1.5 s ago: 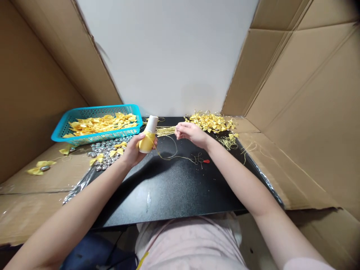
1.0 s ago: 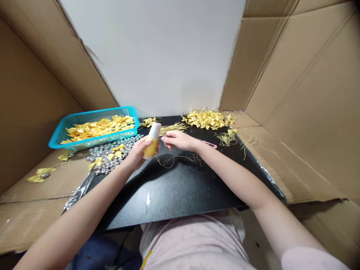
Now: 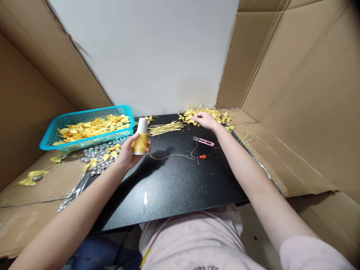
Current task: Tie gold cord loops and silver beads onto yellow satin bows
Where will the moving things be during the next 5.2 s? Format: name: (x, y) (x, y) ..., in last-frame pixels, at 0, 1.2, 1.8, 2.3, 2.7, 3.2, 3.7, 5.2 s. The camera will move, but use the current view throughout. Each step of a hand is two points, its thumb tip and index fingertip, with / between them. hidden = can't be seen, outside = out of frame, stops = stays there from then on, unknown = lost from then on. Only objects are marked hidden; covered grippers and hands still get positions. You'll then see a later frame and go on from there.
white spool of gold cord: (141, 137) (125, 132) (145, 141) (141, 141) stops
thin gold cord strand: (179, 155) (163, 122) (179, 130) (184, 132) (194, 113) (181, 119) (184, 120) (168, 128)
left hand: (140, 133)/(149, 136) (127, 128)/(131, 131) (148, 142)/(148, 139) (138, 136)/(121, 127) (191, 120)/(188, 132) (154, 132)/(152, 137) (156, 133)/(154, 135) (170, 126)/(170, 128)
right hand: (194, 119)/(197, 123) (189, 112)/(196, 119) (206, 110)/(211, 116) (209, 106)/(217, 113) (196, 101)/(210, 108) (207, 104)/(224, 106) (213, 110)/(231, 108) (163, 132)/(165, 128)

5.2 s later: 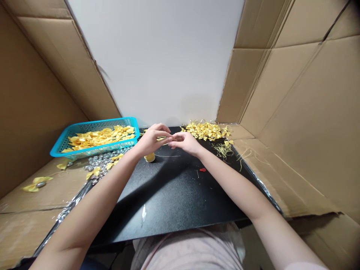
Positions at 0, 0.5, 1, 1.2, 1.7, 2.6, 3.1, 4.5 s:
thin gold cord strand: (171, 140) (170, 142) (181, 142) (171, 143) (169, 147) (164, 149) (170, 147) (172, 148)
left hand: (173, 139)/(173, 141) (162, 145)/(161, 146) (160, 144)/(160, 146) (161, 144)/(161, 147) (160, 145)/(159, 146) (160, 145)/(159, 147) (161, 146)/(161, 147) (173, 146)/(170, 150)
right hand: (166, 144)/(168, 141) (174, 137)/(176, 137) (200, 140)/(200, 140) (181, 146)/(178, 140) (183, 152)/(176, 156) (169, 154)/(167, 156) (179, 150)/(178, 153) (172, 148)/(175, 146)

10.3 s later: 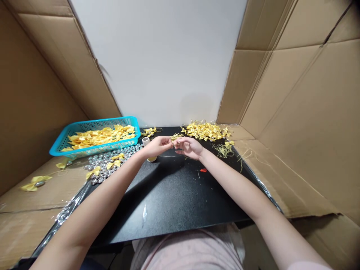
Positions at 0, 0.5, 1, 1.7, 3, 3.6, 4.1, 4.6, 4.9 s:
right hand: (178, 141)/(179, 142) (174, 146)/(174, 141) (174, 146)/(176, 141) (171, 152)/(174, 143) (175, 142)/(175, 142) (175, 142)/(173, 142) (174, 146)/(172, 145) (174, 145)/(173, 147) (174, 145)/(173, 148)

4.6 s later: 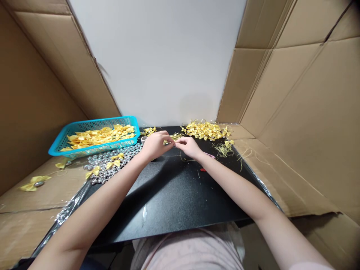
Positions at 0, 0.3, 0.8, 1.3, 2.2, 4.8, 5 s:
thin gold cord strand: (175, 146) (176, 146) (175, 145) (175, 145) (177, 145) (174, 130) (179, 130)
right hand: (174, 145)/(173, 146) (174, 145)/(173, 148) (175, 145)/(173, 147) (175, 145)/(174, 148) (179, 140)/(180, 144) (203, 133)/(213, 135) (211, 127)/(219, 130)

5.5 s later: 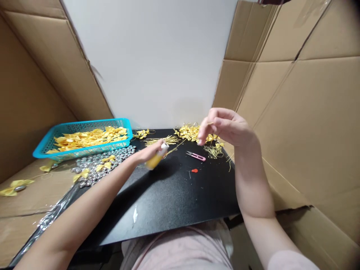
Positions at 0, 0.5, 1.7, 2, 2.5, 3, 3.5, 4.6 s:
white spool of gold cord: (156, 157) (182, 170) (214, 98) (230, 95) (234, 128) stops
thin gold cord strand: (181, 143) (190, 138) (248, 110) (251, 130) (272, 151) (243, 139) hidden (247, 128)
left hand: (164, 148)/(164, 149) (183, 162)/(186, 158) (214, 85)/(214, 90) (233, 88)/(232, 86) (238, 126)/(234, 124) (218, 131)/(213, 120) (66, 179)/(67, 172) (106, 162)/(102, 166)
right hand: (212, 118)/(209, 130) (195, 113)/(192, 120) (270, 125)/(272, 131) (293, 142)/(293, 147) (281, 171)/(278, 175) (253, 147)/(250, 148) unknown

